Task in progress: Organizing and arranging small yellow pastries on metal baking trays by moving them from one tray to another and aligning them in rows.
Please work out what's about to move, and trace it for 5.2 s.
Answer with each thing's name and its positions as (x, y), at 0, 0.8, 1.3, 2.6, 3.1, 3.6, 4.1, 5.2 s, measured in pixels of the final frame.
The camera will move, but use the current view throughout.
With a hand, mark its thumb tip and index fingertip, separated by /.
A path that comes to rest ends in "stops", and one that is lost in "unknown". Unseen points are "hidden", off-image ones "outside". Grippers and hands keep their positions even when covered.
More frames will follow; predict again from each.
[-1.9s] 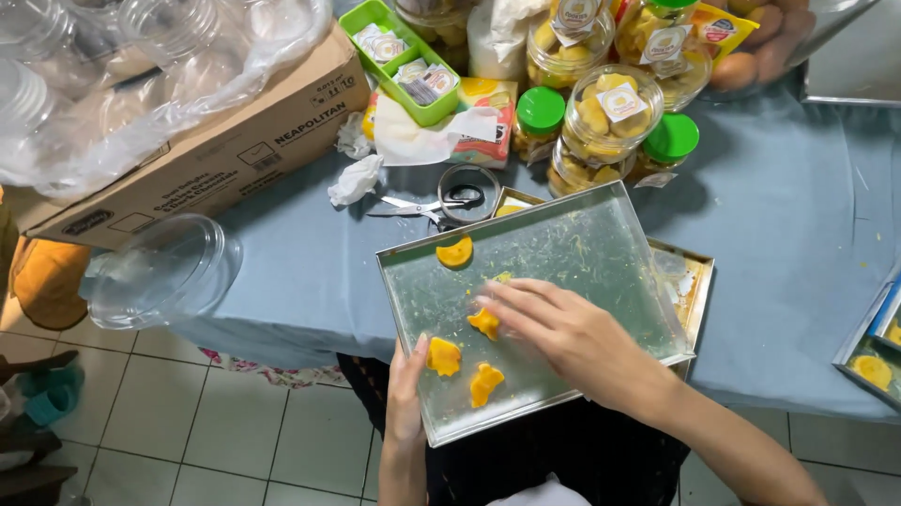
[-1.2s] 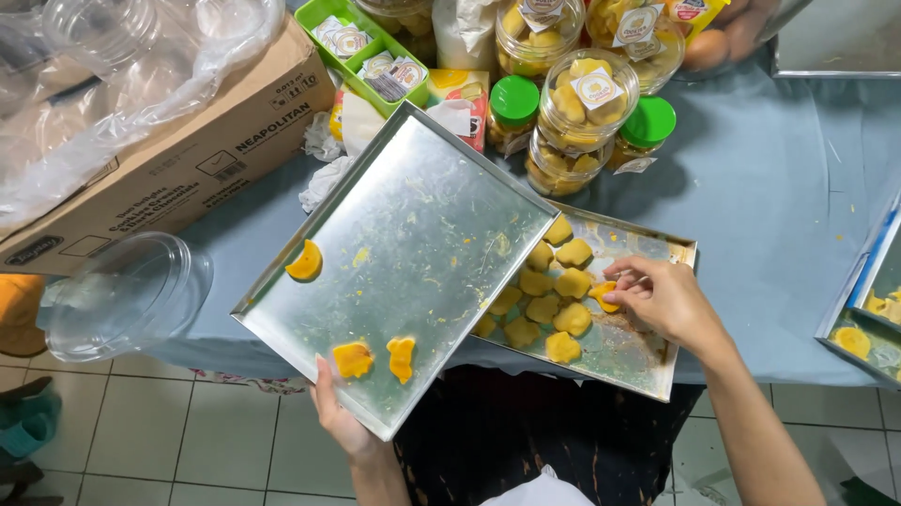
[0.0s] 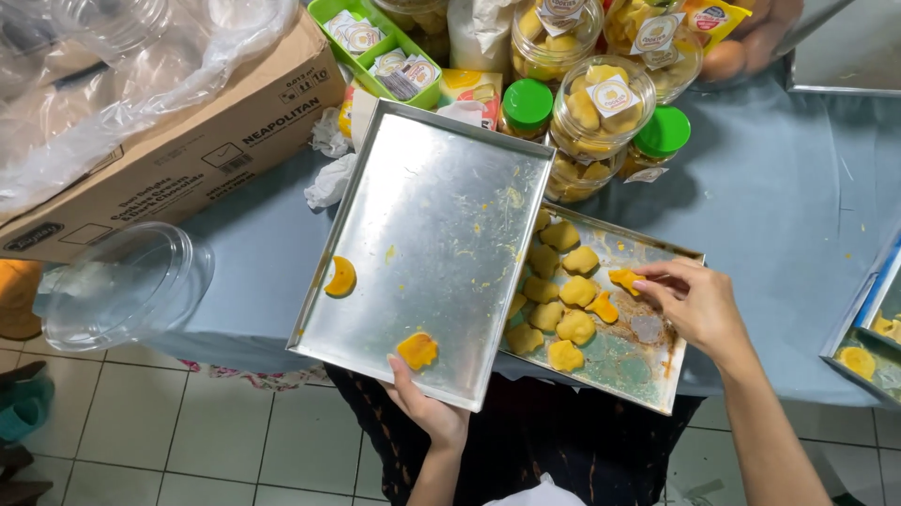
metal baking tray with few crumbs: (424, 253) (463, 256) (449, 256) (515, 267) (462, 259) (465, 259) (472, 262) (669, 320)
orange elongated pastry: (626, 281) (606, 283) stops
orange flower-shaped pastry: (417, 350) (487, 324) (589, 239) hidden hidden hidden hidden hidden
orange crescent pastry: (341, 277) (378, 280) (367, 283) (438, 318) (648, 250) (602, 260) hidden (588, 240)
left hand: (393, 361)/(369, 336) (428, 373)/(408, 344) (416, 373)/(393, 345) (474, 381)/(445, 348) (433, 378)/(408, 352) (434, 383)/(408, 355) (422, 391)/(391, 357) (376, 388)/(515, 310)
right hand: (638, 284)/(635, 273) (496, 344)/(477, 306) (596, 251)/(596, 231) (446, 320)/(434, 299) (673, 246)/(658, 240) (612, 266)/(612, 253) (713, 227)/(674, 251) (794, 321)/(772, 294)

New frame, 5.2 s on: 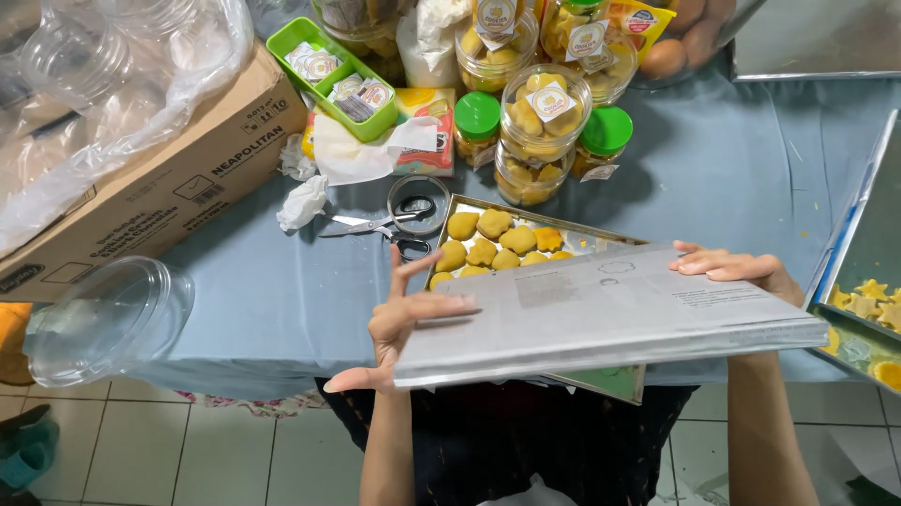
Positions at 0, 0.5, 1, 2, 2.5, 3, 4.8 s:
metal baking tray with few crumbs: (605, 312) (651, 323) (653, 234) outside (847, 42) stops
shiny metal tray of star pastries: (864, 246) (864, 246) (864, 246) (864, 246) (864, 246) outside (350, 315)
left hand: (327, 398)/(463, 315) (367, 395)/(500, 338) (497, 280)/(510, 296) (434, 305)/(410, 280) (443, 314)/(413, 285) (443, 317)/(424, 287) (353, 380)/(325, 375)
right hand: (736, 304)/(717, 279) (780, 340)/(743, 286) outside (881, 63)/(886, 66) outside/(899, 128) outside unknown

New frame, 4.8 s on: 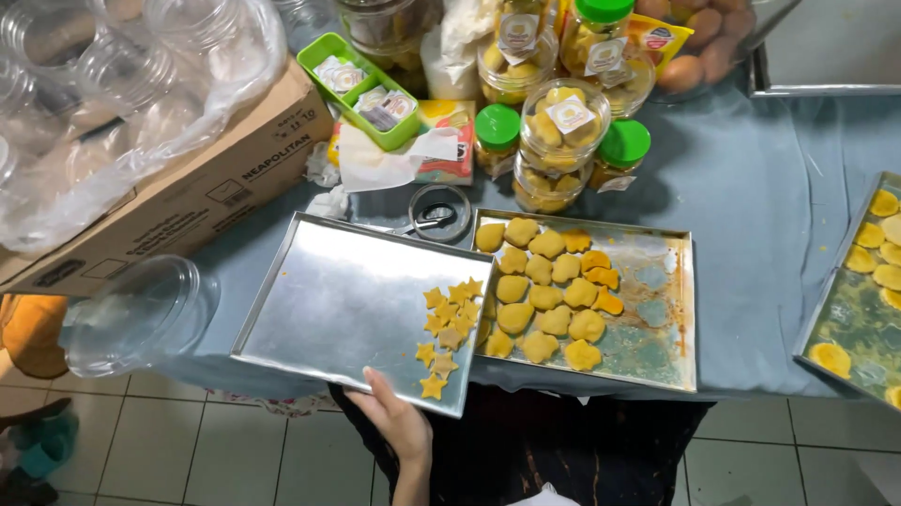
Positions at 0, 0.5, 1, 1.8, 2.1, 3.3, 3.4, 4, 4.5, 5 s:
shiny metal tray of star pastries: (366, 312) (355, 269) (311, 262) stops
greasy metal tray with star imprints: hidden hidden (741, 348) (463, 297) (430, 294) (429, 294) (425, 293) (433, 294) (484, 294) (425, 296)
round yellow fluted pastry: hidden hidden (857, 457) (572, 288) (648, 308) (605, 367) stops
round yellow fluted pastry: hidden hidden outside (568, 372) (538, 344) (623, 336) (618, 341) (608, 339) stops
round yellow fluted pastry: hidden hidden (831, 474) (597, 318) (530, 273) (523, 258) (519, 258) (528, 264) (581, 280) (645, 303)
round yellow fluted pastry: hidden hidden (713, 372) (468, 327) (433, 317) (434, 314) (430, 313) (435, 317) (486, 326) (435, 318)
round yellow fluted pastry: hidden hidden (793, 308) (464, 243) (418, 240) (407, 242) (404, 241) (412, 241) (469, 242) (406, 245)
round yellow fluted pastry: hidden hidden (685, 365) (451, 339) (417, 331) (420, 332) (418, 331) (422, 334) (469, 341) (422, 336)
round yellow fluted pastry: hidden hidden (722, 318) (438, 290) (400, 288) (396, 291) (393, 290) (398, 291) (450, 292) (395, 296)
round yellow fluted pastry: hidden hidden hidden (420, 339) (388, 336) (393, 341) (389, 339) (392, 342) (439, 345) (393, 346)
round yellow fluted pastry: hidden hidden hidden (410, 308) (374, 308) (376, 316) (371, 314) (376, 316) (425, 314) (375, 321)
round yellow fluted pastry: hidden hidden hidden (400, 285) (365, 288) (363, 297) (360, 297) (364, 297) (414, 293) (361, 303)
left hand: (367, 376)/(340, 372) (369, 328)/(361, 321) (429, 361)/(457, 331) (442, 384)/(408, 343) (414, 373)/(377, 337) (423, 374)/(385, 343) (419, 375)/(380, 343) (422, 379)/(383, 344) (469, 388)/(431, 347) (428, 381)/(387, 349)

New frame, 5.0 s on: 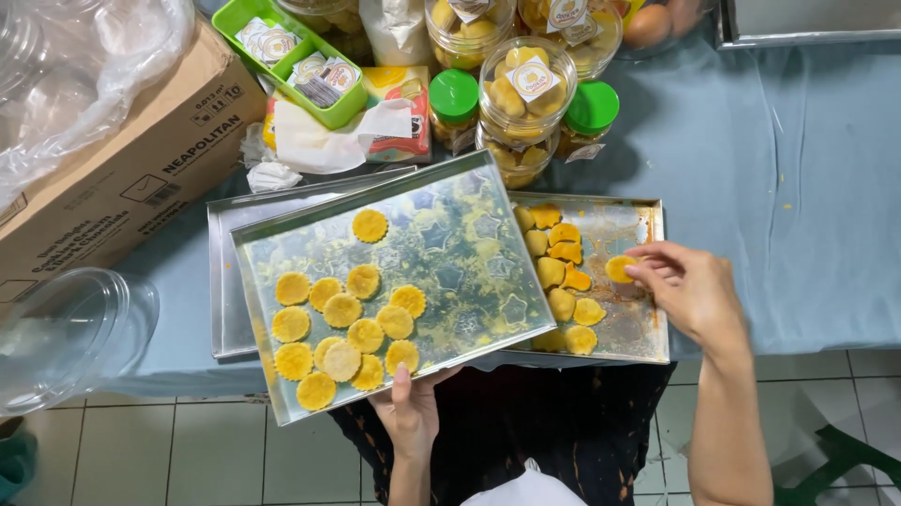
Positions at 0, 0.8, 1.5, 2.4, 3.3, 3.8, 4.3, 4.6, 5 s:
greasy metal tray with star imprints: (390, 287) (403, 282) (366, 290) (368, 289) (470, 271) (397, 278) (408, 276) (428, 276) (514, 293)
round yellow fluted pastry: (621, 268) (595, 282) (597, 285) hidden hidden (591, 284) stops
round yellow fluted pastry: (407, 301) (417, 300) (384, 306) (386, 304) (551, 265) (595, 258) stops
round yellow fluted pastry: (369, 225) (384, 222) (344, 230) (348, 228) (461, 212) (384, 217) (394, 217) (413, 216) (516, 237)
round yellow fluted pastry: (394, 320) (403, 319) (371, 325) (373, 325) (481, 308) (423, 311) (429, 312) (446, 313) (518, 336)
round yellow fluted pastry: (362, 281) (374, 276) (339, 286) (341, 284) (446, 263) (377, 272) (386, 272) (402, 271) (494, 284)
round yellow fluted pastry: (365, 335) (373, 331) (341, 341) (343, 339) (434, 317) (374, 327) (380, 327) (395, 325) (466, 332)
round yellow fluted pastry: (342, 309) (352, 305) (319, 317) (320, 315) (417, 286) (352, 299) (359, 297) (376, 295) (458, 297)
round yellow fluted pastry: (325, 292) (337, 288) (301, 299) (305, 298) (405, 266) (336, 283) (345, 279) (362, 275) (450, 275)
left hand: (405, 368)/(358, 337) (409, 366)/(363, 334) (380, 373)/(330, 349) (382, 372)/(335, 348) (470, 357)/(422, 317) (412, 362)/(361, 334) (415, 363)/(366, 335) (433, 363)/(387, 328) (492, 380)/(465, 340)
right hand: (628, 269)/(628, 258) (581, 296)/(578, 276) (595, 295)/(585, 270) (569, 265)/(564, 243) (543, 279)/(545, 263) (599, 259)/(603, 245) (583, 267)/(593, 242) (601, 228)/(607, 221) (522, 257)/(502, 217)

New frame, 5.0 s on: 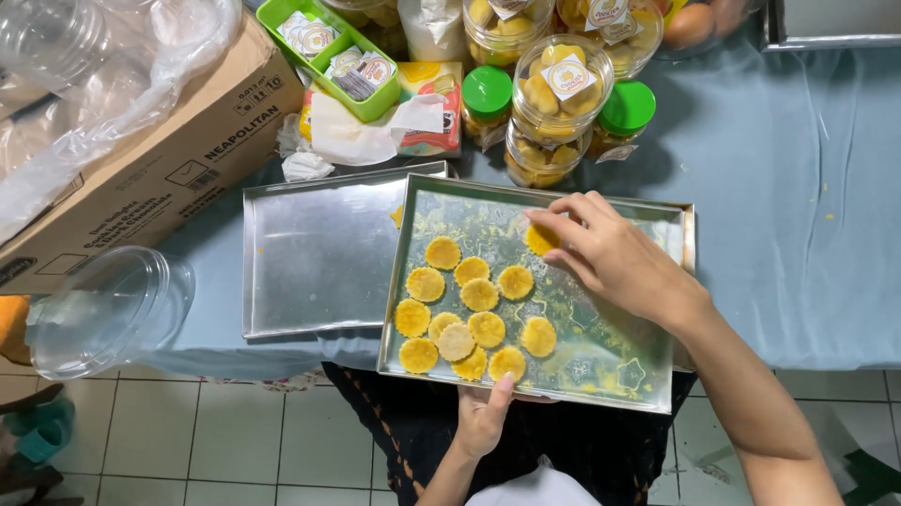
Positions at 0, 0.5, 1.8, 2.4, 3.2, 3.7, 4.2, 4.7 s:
greasy metal tray with star imprints: (535, 292) (445, 276) (453, 279) (429, 282) (433, 282) (437, 282) (436, 280) (470, 277)
round yellow fluted pastry: (542, 236) (650, 217) (620, 237) stops
round yellow fluted pastry: (538, 336) (460, 314) (664, 205) (613, 209) (606, 213) stops
round yellow fluted pastry: (515, 282) (423, 270) (434, 273) (414, 275) (416, 276) (421, 276) (420, 276) (449, 273)
round yellow fluted pastry: (486, 329) (409, 322) (418, 326) (399, 328) (402, 328) (406, 327) (405, 326) (432, 323)
round yellow fluted pastry: (479, 294) (392, 291) (401, 295) (381, 298) (384, 298) (389, 297) (387, 297) (415, 292)
round yellow fluted pastry: (472, 271) (381, 273) (388, 275) (367, 279) (372, 280) (377, 279) (375, 279) (404, 273)
left hand: (509, 377)/(484, 336) (440, 359)/(395, 325) (453, 367)/(409, 331) (435, 368)/(387, 338) (437, 368)/(390, 334) (440, 366)/(393, 335) (440, 366)/(393, 334) (465, 366)/(425, 329)
right hand: (547, 256)/(529, 216) (666, 217)/(661, 216) (668, 207)/(671, 197) (613, 214)/(622, 199) (623, 264)/(630, 237) (632, 262)/(638, 233) (626, 271)/(622, 248) (617, 243)/(615, 238)

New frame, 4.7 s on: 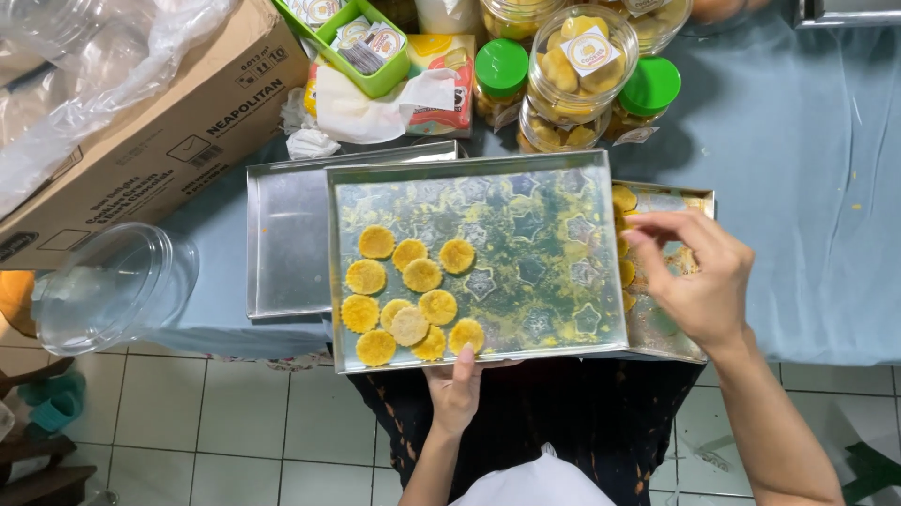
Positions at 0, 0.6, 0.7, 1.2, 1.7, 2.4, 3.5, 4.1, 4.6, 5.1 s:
greasy metal tray with star imprints: (477, 260) (448, 261) (430, 262) (487, 262) (540, 271) (404, 264) (517, 272) (417, 270) (464, 264) (462, 265)
round yellow fluted pastry: (456, 256) (692, 253) (676, 300) (646, 339) stops
round yellow fluted pastry: (438, 306) (425, 310) (411, 309) (459, 309) (518, 314) (680, 327) hidden (674, 345) stops
round yellow fluted pastry: (421, 274) (408, 278) (394, 277) (444, 275) (495, 277) (375, 281) (603, 281) (674, 307) hidden hidden
round yellow fluted pastry: (410, 254) (394, 258) (379, 258) (433, 253) (486, 257) (357, 263) (596, 271) (642, 308) stops
left hand: (470, 350)/(430, 312) (454, 350)/(403, 315) (440, 347)/(388, 318) (485, 353)/(449, 317) (526, 363)/(499, 318) (426, 351)/(379, 327) (510, 366)/(479, 331) (444, 358)/(388, 335) (475, 359)/(428, 328) (475, 356)/(426, 323)
right hand: (633, 229)/(631, 223) (672, 276)/(690, 234) (660, 327)/(661, 292) (682, 305)/(672, 298) (519, 337)/(510, 297) (681, 329)/(670, 314) (614, 287)/(600, 269) (683, 310)/(650, 294) (659, 302)/(635, 293) (644, 312)/(636, 292)

